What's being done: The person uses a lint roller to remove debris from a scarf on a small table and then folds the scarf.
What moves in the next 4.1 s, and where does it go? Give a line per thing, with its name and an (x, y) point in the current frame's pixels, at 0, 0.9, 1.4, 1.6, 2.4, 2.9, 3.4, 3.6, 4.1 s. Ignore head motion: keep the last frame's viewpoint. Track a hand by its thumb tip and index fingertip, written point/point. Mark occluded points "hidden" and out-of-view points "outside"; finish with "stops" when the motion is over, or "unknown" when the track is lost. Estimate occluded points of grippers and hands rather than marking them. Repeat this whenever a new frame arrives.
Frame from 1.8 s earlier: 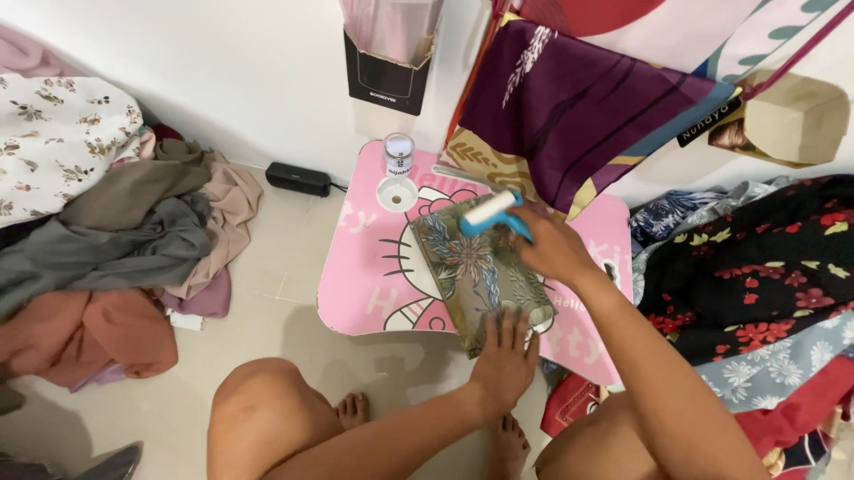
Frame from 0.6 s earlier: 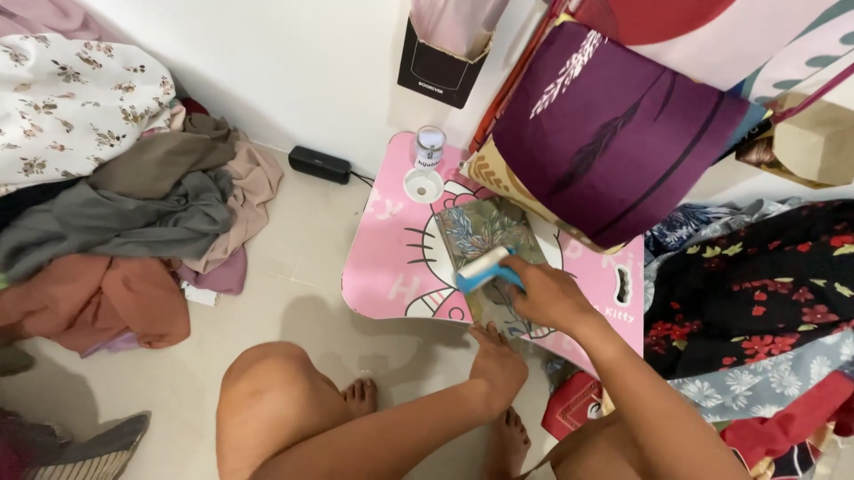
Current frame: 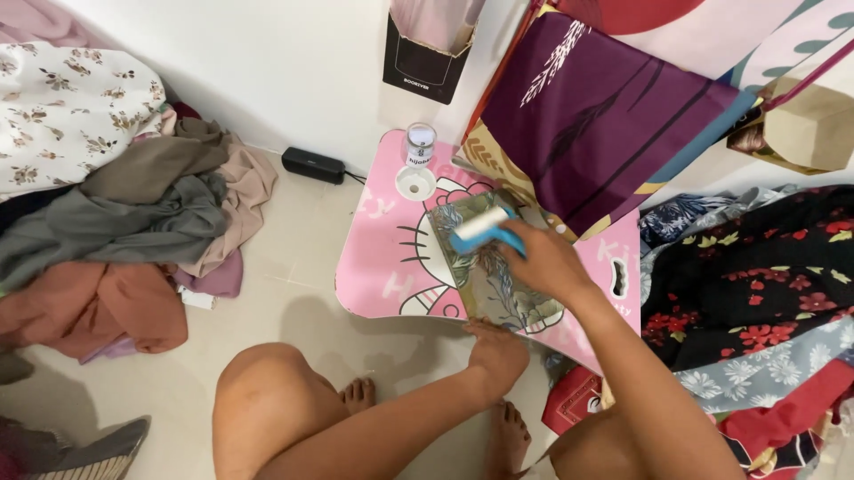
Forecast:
blue lint roller: (486, 233) (502, 210) (514, 230) (494, 200) (546, 267) (530, 256) (563, 280) (536, 275) (543, 318)
left hand: (499, 350)/(496, 327) (510, 341)/(526, 314) (529, 379)/(551, 316) (532, 377)/(551, 316) (474, 260)/(466, 230) (458, 257)/(446, 226) (453, 250)/(431, 222) stops
right hand: (508, 252)/(504, 226) (530, 229)/(523, 206) (534, 247)/(526, 228) (518, 223)/(515, 203) (577, 290)/(560, 266) (561, 277)/(548, 249) (596, 301)/(582, 277) (568, 300)/(555, 273) (577, 339)/(556, 316)

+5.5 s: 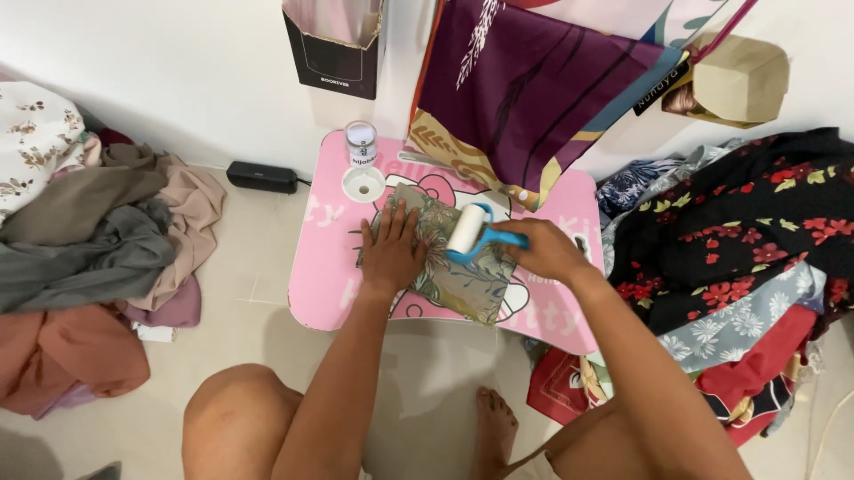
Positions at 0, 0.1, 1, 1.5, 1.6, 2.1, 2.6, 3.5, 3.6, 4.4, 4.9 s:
blue lint roller: (479, 233) (496, 242) (516, 266) (472, 285) (488, 290) (525, 249) (493, 243) (414, 201) (409, 193) (373, 247) (436, 244)
left hand: (425, 241)/(414, 211) (426, 241)/(414, 211) (428, 241)/(414, 210) (427, 240)/(413, 209) (426, 240)/(413, 209) (461, 266)/(443, 222) (464, 289)/(427, 234) (483, 334)/(497, 300) (479, 336)/(496, 301) (474, 335)/(490, 301) (472, 336)/(491, 301)
right hand: (509, 251)/(493, 231) (530, 258)/(513, 238) (551, 279)/(529, 262) (505, 301)/(485, 282) (522, 307)/(501, 290) (549, 269)/(540, 249) (510, 266)/(514, 245) (433, 216)/(427, 199) (427, 206)/(423, 190) (399, 256)/(382, 241) (464, 249)/(448, 239)

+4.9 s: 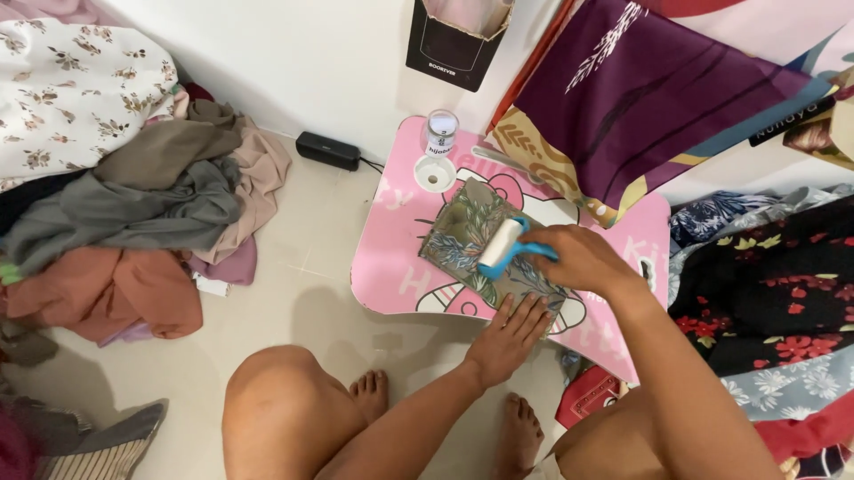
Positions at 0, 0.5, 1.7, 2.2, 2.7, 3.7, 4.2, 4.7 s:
blue lint roller: (510, 248) (491, 216) (545, 250) (509, 272) (586, 294) (557, 234) (601, 274) (615, 328)
left hand: (520, 345)/(548, 314) (533, 345)/(548, 311) (466, 260)/(462, 229) (468, 261)/(459, 229) (473, 263)/(458, 229) (521, 296)/(475, 247) (520, 295)/(476, 247) (506, 290)/(469, 247)
right hand: (539, 259)/(522, 245) (520, 229)/(506, 214) (579, 270)/(562, 247) (537, 295)/(520, 273) (617, 312)/(601, 291) (585, 254)/(572, 232) (630, 295)/(613, 275) (641, 344)/(622, 326)

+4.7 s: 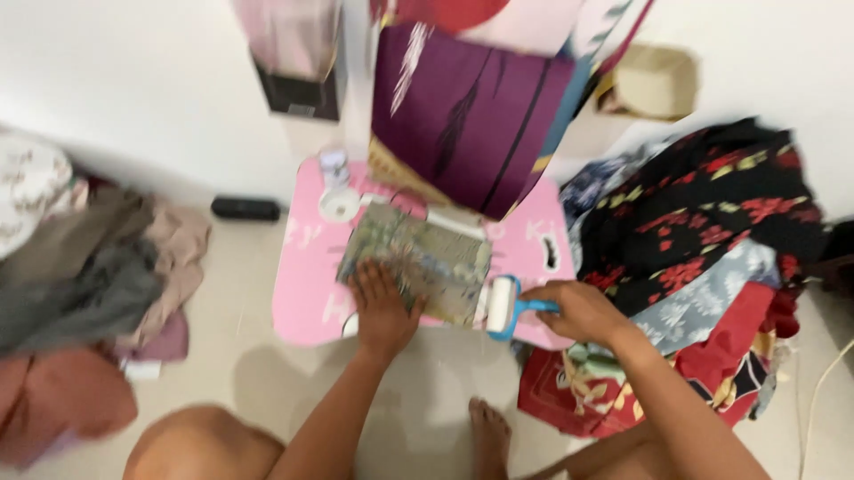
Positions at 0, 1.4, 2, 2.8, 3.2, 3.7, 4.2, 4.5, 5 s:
blue lint roller: (512, 305) (659, 120) stops
folded green floral scarf: (416, 263) (416, 263) (416, 263) (439, 289) (433, 275) (424, 269) stops
left hand: (425, 298)/(382, 267) (420, 307)/(379, 274) (402, 334)/(383, 278) (374, 280)/(367, 275) (375, 220)/(346, 210) (417, 277)/(395, 242) (416, 284)/(389, 236) (409, 280)/(387, 233) (423, 303)/(413, 265)
right hand: (541, 314)/(523, 302) (565, 208)/(602, 165) (473, 325)/(453, 297) (513, 280)/(500, 270) (520, 230)/(520, 211) (450, 316)/(450, 268) (472, 327)/(477, 276) (485, 330)/(491, 277) (520, 300)/(511, 271)

